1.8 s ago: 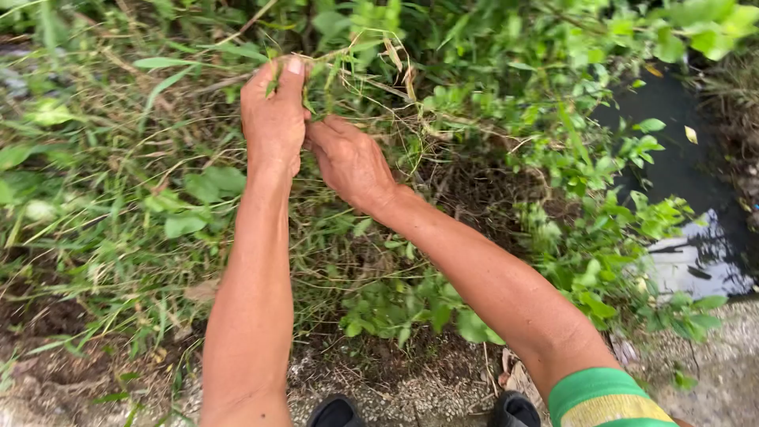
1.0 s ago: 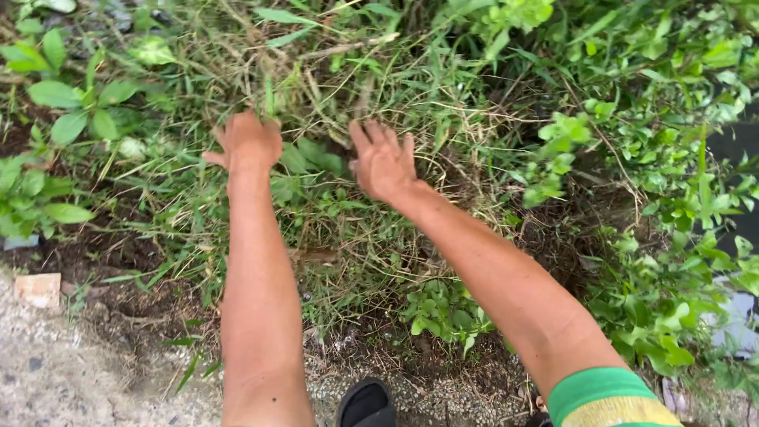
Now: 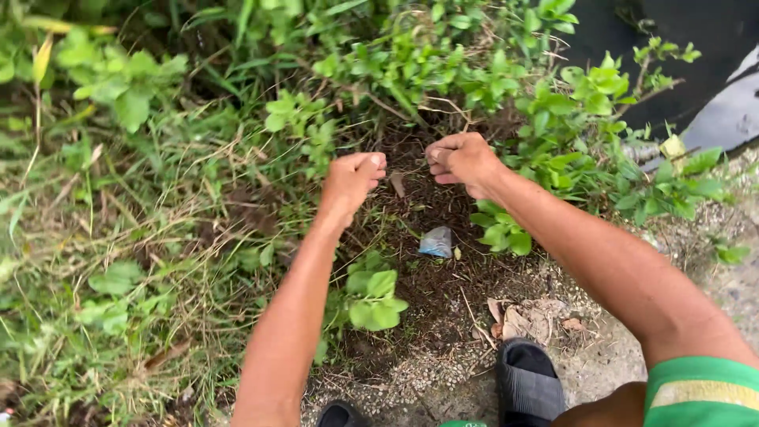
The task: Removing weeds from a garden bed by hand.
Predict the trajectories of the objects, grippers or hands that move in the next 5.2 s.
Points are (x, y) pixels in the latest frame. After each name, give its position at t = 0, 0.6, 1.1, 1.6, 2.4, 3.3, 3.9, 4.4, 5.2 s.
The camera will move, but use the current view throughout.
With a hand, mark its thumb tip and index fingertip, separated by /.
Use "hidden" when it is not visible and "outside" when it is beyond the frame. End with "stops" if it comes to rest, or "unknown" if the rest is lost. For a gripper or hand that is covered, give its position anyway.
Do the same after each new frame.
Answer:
long grass stalk: hidden (375, 38) (445, 178) (403, 215) (380, 293) (210, 166) (122, 224) hidden hidden
left hand: (374, 162)/(381, 158) (355, 54)/(365, 46) (450, 197)/(458, 195) (401, 225)/(408, 227) (395, 211)/(408, 212) (168, 167)/(178, 160) (147, 239)/(122, 249) (387, 195)/(389, 185) (568, 229)/(567, 221)
right hand: (433, 153)/(428, 151) (451, 139)/(442, 144) (473, 112)/(437, 132) (430, 209)/(417, 215) (408, 243)/(399, 251) (339, 163)/(331, 161) (279, 207)/(290, 208) (525, 141)/(511, 139) (584, 237)/(574, 233)

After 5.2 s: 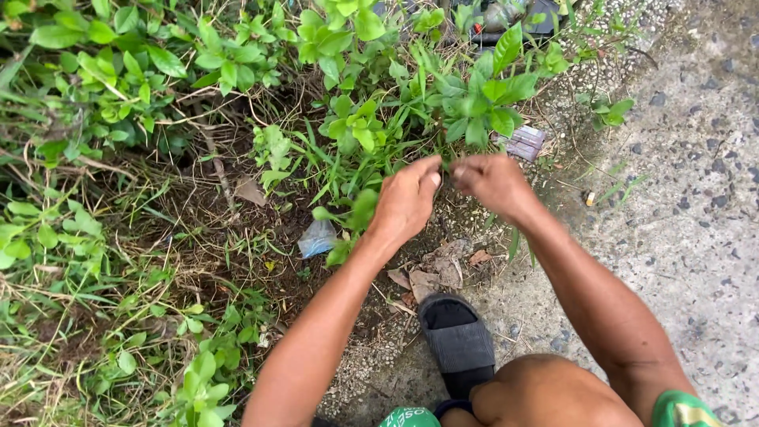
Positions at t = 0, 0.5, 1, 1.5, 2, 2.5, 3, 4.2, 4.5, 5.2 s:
small grass tuft with roots: hidden (433, 173) (441, 190) (438, 197) (365, 192) outside outside hidden hidden hidden
left hand: (432, 177)/(435, 159) (427, 181)/(426, 180) (428, 173)/(427, 168) (435, 206)/(444, 207) (360, 236)/(376, 226) outside outside (130, 418)/(154, 374) (291, 314)/(300, 272) (460, 216)/(443, 207)
right hand: (458, 172)/(451, 166) (443, 161)/(446, 166) (437, 191)/(436, 189) (444, 192)/(441, 201) (357, 187)/(367, 213) outside outside (350, 171)/(350, 162) (458, 111)/(447, 95) (452, 129)/(426, 126)

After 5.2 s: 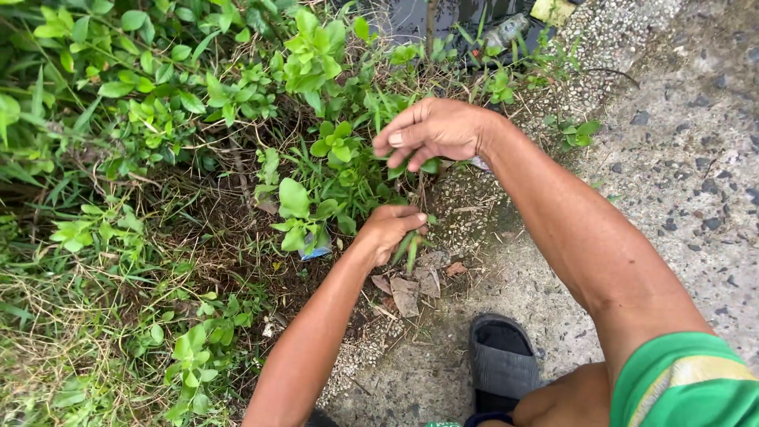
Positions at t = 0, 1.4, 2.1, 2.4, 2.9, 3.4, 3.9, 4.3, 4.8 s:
small weed clump with soil: (409, 243) (397, 217) (256, 195) (8, 270) hidden hidden hidden hidden hidden
bunch of dry stems and roots: hidden hidden hidden hidden hidden hidden hidden (428, 198) (412, 218)
left hand: (424, 215)/(417, 212) (382, 235)/(391, 233) (179, 286)/(205, 269) (13, 346)/(39, 335) (17, 386)/(7, 370) (211, 249)/(220, 258) (405, 209)/(402, 194) (410, 219)/(413, 222) (418, 228)/(426, 234)
right hand: (398, 141)/(383, 141) (406, 187)/(407, 188) (241, 184)/(239, 178) outside outside/(21, 293) (272, 144)/(272, 144) (438, 173)/(442, 175) (436, 181)/(444, 192) (404, 194)/(416, 210)

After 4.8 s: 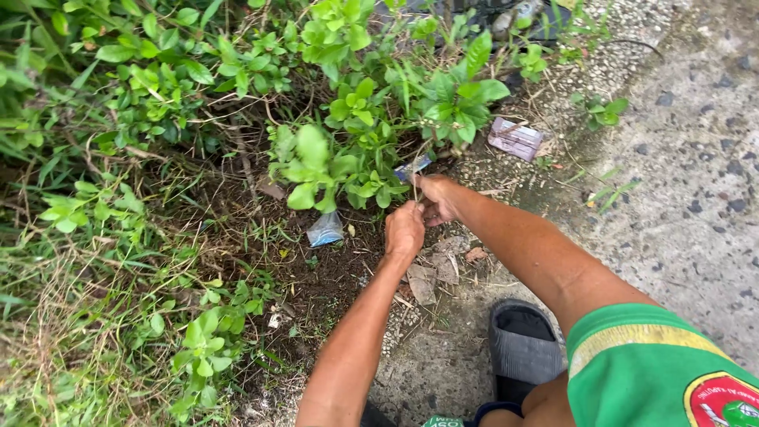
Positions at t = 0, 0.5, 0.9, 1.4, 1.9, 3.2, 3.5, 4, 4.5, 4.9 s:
bunch of dry stems and roots: (417, 199) (426, 195) (326, 175) outside outside hidden hidden hidden hidden hidden
large broad-leaved weed stem: (320, 170) (320, 170) (320, 170) (320, 170) (320, 170) (320, 170) (307, 228) (377, 251) (391, 248) (391, 236)
left hand: (424, 209)/(431, 216) (418, 216)/(427, 219) (326, 211)/(340, 210) outside outside (340, 237)/(348, 207) (346, 226)/(344, 210) (358, 283)/(362, 267) (374, 283)/(380, 268) (364, 295)/(375, 289)
right hand: (410, 176)/(420, 191) (421, 191)/(424, 192) (307, 171)/(309, 175) outside outside (406, 144)/(402, 138) (432, 171)/(441, 160) (394, 220)/(392, 217) (381, 212)/(402, 214) (434, 201)/(444, 195)

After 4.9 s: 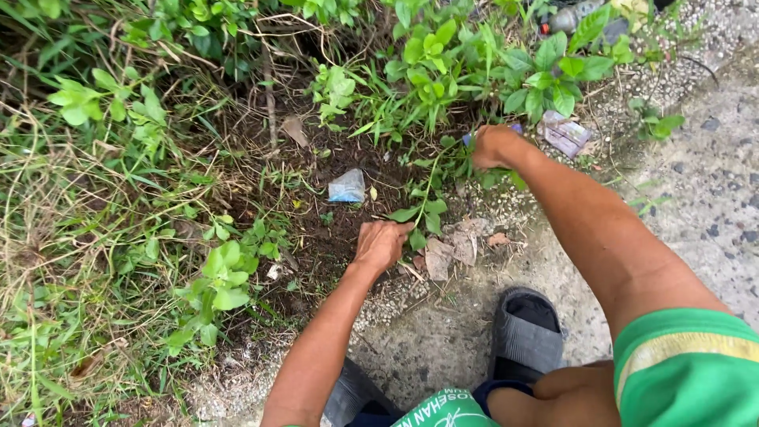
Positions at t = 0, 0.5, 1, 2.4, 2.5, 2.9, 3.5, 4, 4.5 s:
large broad-leaved weed stem: (433, 190) (426, 197) (466, 216) (341, 186) (279, 187) outside outside hidden hidden
thin leafy sprig with root: hidden hidden hidden hidden hidden hidden hidden (432, 160) (435, 192)
left hand: (397, 243)/(408, 239) (399, 231)/(403, 220) (444, 248)/(450, 237) (332, 238)/(342, 234) (276, 235)/(286, 218) outside outside (334, 186)/(342, 170) (420, 157)/(426, 179)
right hand: (480, 164)/(488, 162) (481, 182)/(486, 185) (445, 181)/(460, 179) (333, 157)/(337, 162) (276, 141)/(285, 140) outside (67, 124)/(82, 126) (407, 125)/(405, 131) (442, 207)/(433, 200)

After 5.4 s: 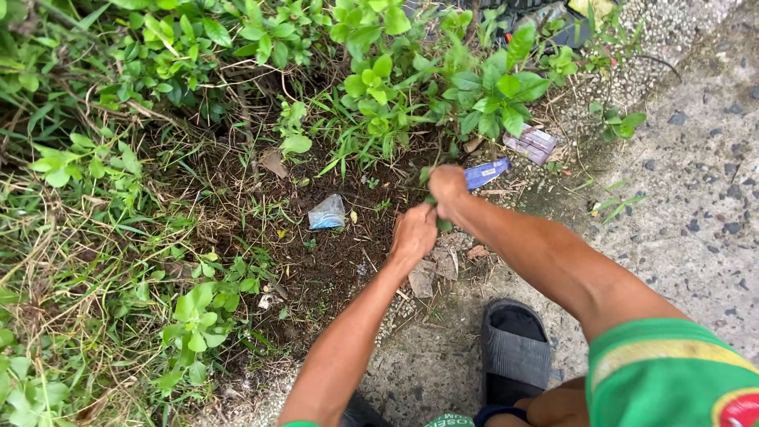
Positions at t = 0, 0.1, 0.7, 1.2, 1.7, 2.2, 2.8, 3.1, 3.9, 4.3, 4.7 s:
thin leafy sprig with root: (436, 199) (430, 199) (224, 223) outside (5, 371) stops
round-leaved weed plant: (198, 318) (198, 318) (198, 318) (198, 318) (198, 318) (256, 302) (190, 260) (241, 274) (243, 253) (32, 256) outside
left hand: (430, 216)/(441, 217) (421, 224)/(424, 229) (221, 263)/(240, 267) outside (140, 316)/(147, 302) (231, 294)/(242, 300) (206, 283)/(215, 272) (199, 265)/(211, 252) (159, 244)/(168, 231) outside (225, 313)/(239, 314)
right hand: (432, 176)/(430, 185) (429, 182)/(425, 183) (213, 179)/(222, 177) outside (200, 313)/(217, 290) (268, 310)/(266, 300) (242, 301)/(247, 311) (248, 284)/(253, 298) (229, 257)/(226, 254) (13, 258)/outside (222, 271)/(228, 265)

